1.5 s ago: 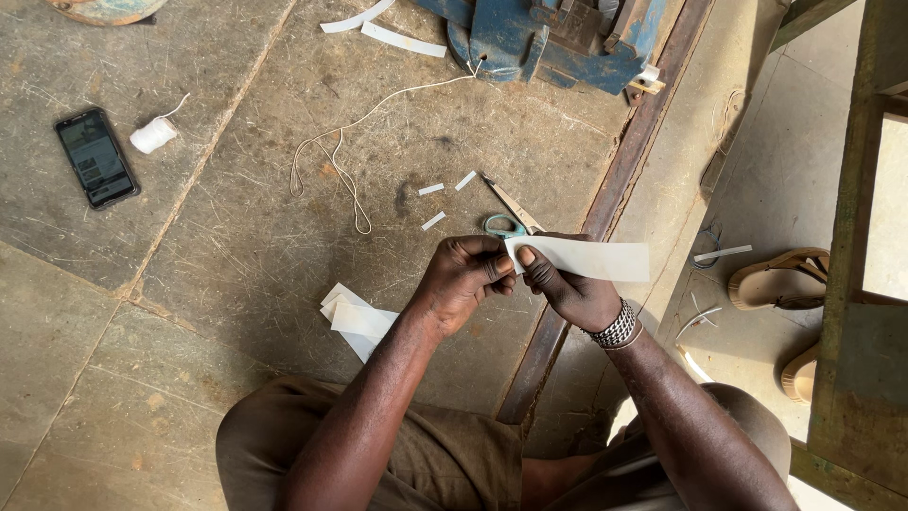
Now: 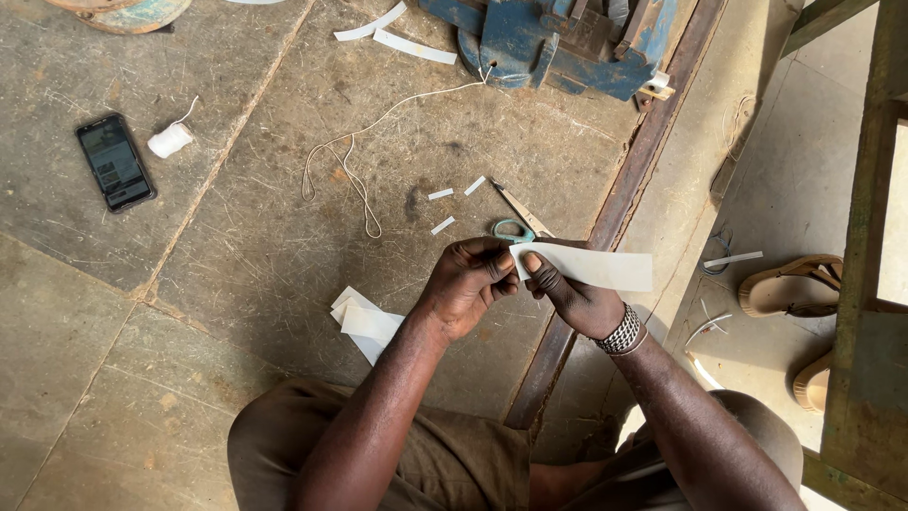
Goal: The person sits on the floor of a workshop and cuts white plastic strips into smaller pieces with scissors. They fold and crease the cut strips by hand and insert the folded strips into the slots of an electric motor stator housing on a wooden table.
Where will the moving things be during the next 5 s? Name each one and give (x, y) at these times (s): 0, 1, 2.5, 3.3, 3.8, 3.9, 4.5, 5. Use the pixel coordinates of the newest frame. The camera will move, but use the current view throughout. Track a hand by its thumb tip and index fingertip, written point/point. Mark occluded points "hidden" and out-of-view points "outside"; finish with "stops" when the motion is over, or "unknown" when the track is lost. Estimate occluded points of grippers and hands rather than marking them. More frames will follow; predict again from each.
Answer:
white plastic strip with folded ends: (583, 267) (576, 275) (563, 255) (568, 261) (551, 252) (536, 272) (568, 229) (583, 248)
left hand: (508, 259)/(514, 252) (501, 257)/(507, 249) (501, 251)/(515, 266) (513, 261)/(524, 280) (502, 259)/(496, 237) (513, 271)/(513, 234) (516, 258)/(518, 255) (515, 266)/(524, 265)
right hand: (531, 264)/(521, 258) (526, 271)/(520, 259) (523, 260)/(514, 278) (528, 260)/(518, 277) (518, 271)/(510, 267) (505, 299)/(502, 287) (536, 252)/(525, 249) (544, 270)/(531, 264)

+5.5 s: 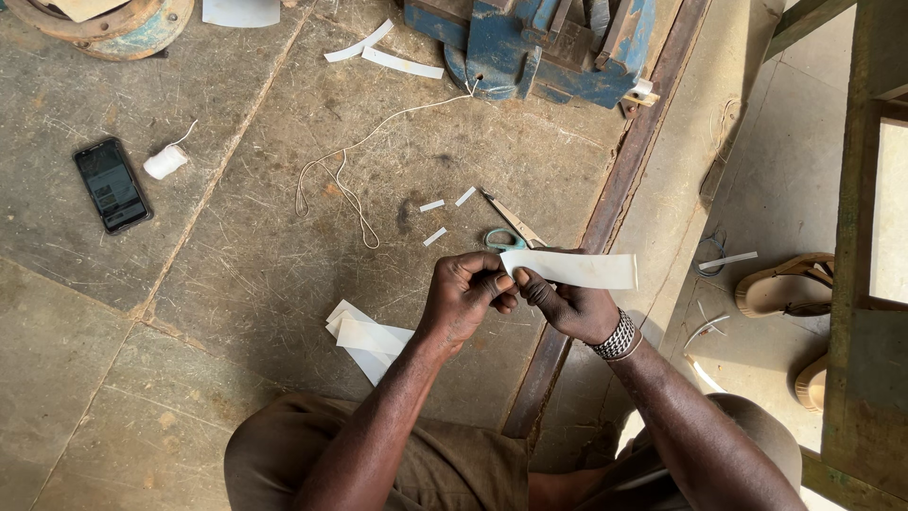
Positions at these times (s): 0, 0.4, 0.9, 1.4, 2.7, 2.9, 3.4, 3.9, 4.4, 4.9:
white plastic strip with folded ends: (570, 270) (569, 271) (577, 258) (571, 271) (562, 291) (571, 277) (563, 273) (549, 270) (549, 275) (555, 265)
left hand: (512, 275)/(515, 276) (511, 273)/(514, 273) (509, 271)/(514, 269) (506, 272)/(514, 270) (506, 273)/(509, 270) (502, 266)/(505, 261) (490, 250)/(503, 256) (486, 250)/(510, 262) (492, 264)/(506, 282) (499, 262)/(517, 280)
right hand: (523, 280)/(517, 268) (518, 278)/(512, 272) (533, 266)/(521, 272) (522, 276)/(513, 266) (518, 290)/(519, 262) (521, 282)/(515, 269) (514, 272)/(503, 278) (519, 277)/(510, 293) (513, 282)/(504, 295) (520, 270)/(511, 291)

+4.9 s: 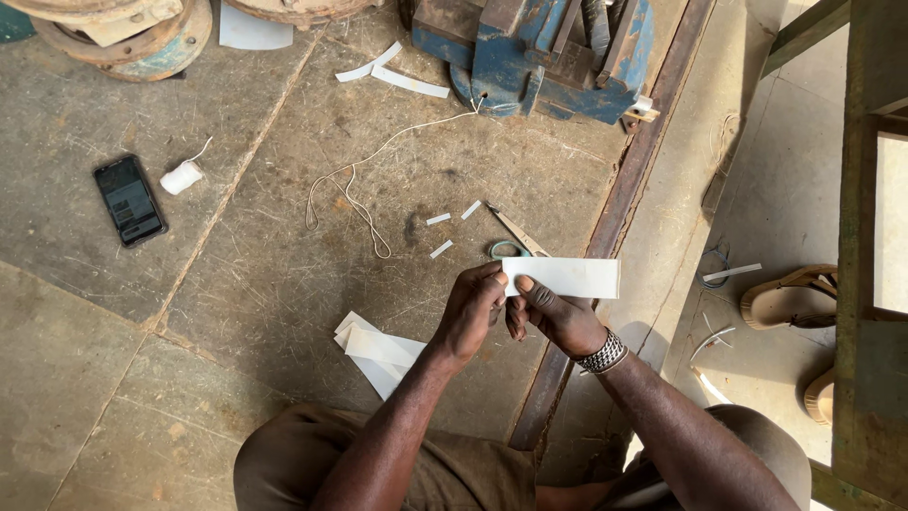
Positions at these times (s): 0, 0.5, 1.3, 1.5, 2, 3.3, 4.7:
white plastic strip with folded ends: (560, 277) (565, 271) (491, 300) (478, 296) (463, 269) (481, 272) (468, 239)
large teal-handled scissors: (505, 251) (505, 251) (505, 251) (528, 273) (540, 229) (504, 260) (571, 286)
small green-handled scissors: (526, 240) (526, 240) (526, 240) (526, 240) (544, 186) (538, 200) (538, 200)
left hand: (505, 274)/(523, 292) (506, 275)/(525, 293) (490, 323)/(489, 299) (541, 358)/(512, 311) (523, 329)/(496, 277) (543, 356)/(515, 288) (459, 259)/(466, 231)
right hand: (525, 283)/(517, 303) (530, 273)/(522, 295) (494, 305)/(501, 284) (503, 291)/(502, 240) (524, 228)/(540, 176) (524, 264)/(527, 226) (522, 282)/(532, 245)

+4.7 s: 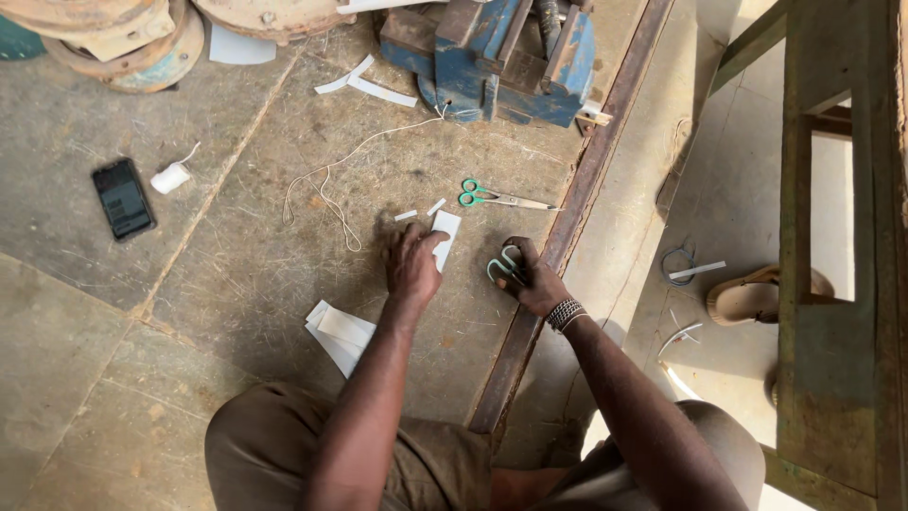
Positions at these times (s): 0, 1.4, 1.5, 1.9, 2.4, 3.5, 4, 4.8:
white plastic strip with folded ends: (443, 240) (438, 261) (440, 262) (449, 271) (452, 270) (454, 269) (457, 288) (834, 434)
large teal-handled scissors: (508, 267) (491, 254) (482, 257) (487, 269) (491, 266) (492, 241) (491, 236) (509, 243)
left hand: (435, 259)/(441, 232) (495, 319)/(471, 273) (496, 322)/(475, 277) (511, 342)/(484, 282) (515, 343)/(486, 279) (498, 312)/(482, 264) (463, 273)/(452, 259) (808, 430)/(843, 428)
right hand: (491, 278)/(500, 243) (476, 269)/(484, 227) (474, 270)/(472, 229) (493, 286)/(481, 248) (489, 279)/(486, 237) (488, 259)/(483, 210) (484, 246)/(497, 197) (803, 466)/(834, 406)

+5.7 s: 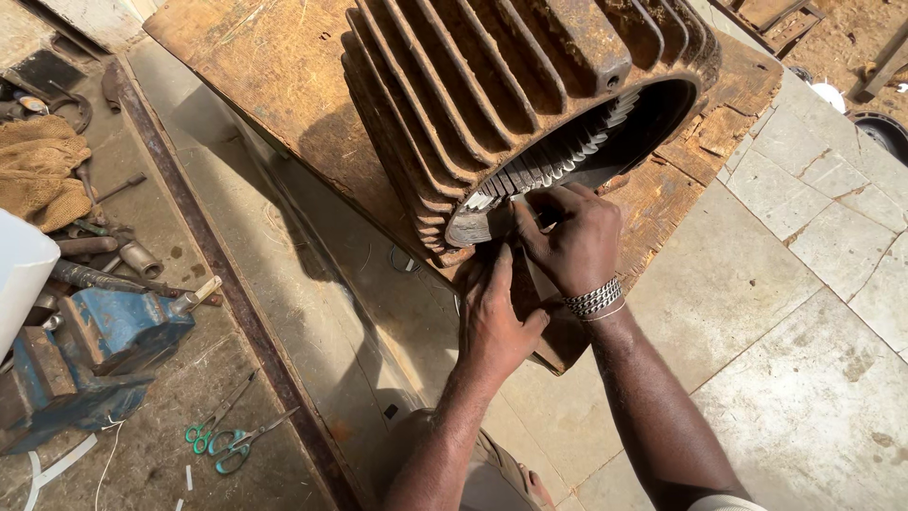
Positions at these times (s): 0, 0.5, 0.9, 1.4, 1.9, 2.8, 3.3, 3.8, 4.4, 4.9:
white plastic strip with folded ends: hidden hidden hidden hidden (523, 218) (515, 202) (510, 199) stops
left hand: (545, 311)/(506, 241) (525, 308)/(515, 256) (516, 298)/(512, 247) (526, 299)/(498, 247) (514, 304)/(505, 273) (520, 302)/(518, 269) (510, 306)/(518, 268) (508, 307)/(516, 267) (511, 308)/(519, 268) (507, 300)/(513, 261)
right hand: (519, 206)/(534, 197) (518, 210)/(526, 202) (516, 212)/(535, 207) (514, 214)/(528, 209) (504, 227)/(535, 219) (522, 270)/(520, 212) (519, 288)/(513, 205) (514, 286)/(512, 205) (518, 293)/(512, 205) (523, 270)/(512, 210)

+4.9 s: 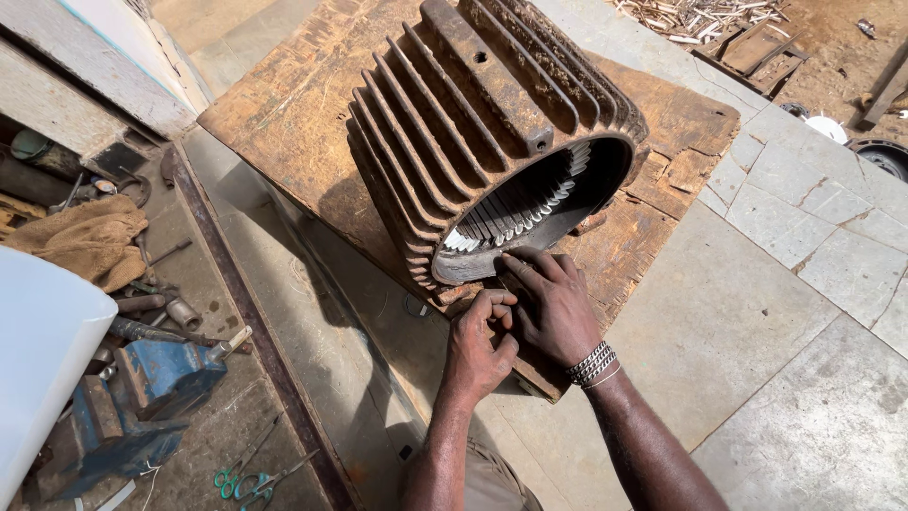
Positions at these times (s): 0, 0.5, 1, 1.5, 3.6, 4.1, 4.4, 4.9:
rusty finned motor stator housing: (497, 145) (497, 145) (497, 145) (497, 134) (548, 133) hidden hidden hidden
left hand: (506, 338)/(509, 301) (519, 327)/(515, 297) (511, 323)/(506, 302) (379, 48)/(381, 104) (367, 463)/(356, 452) outside outside outside
right hand: (519, 309)/(504, 255) (482, 176)/(482, 148) (496, 200)/(518, 195) (488, 121)/(535, 75) outside unknown

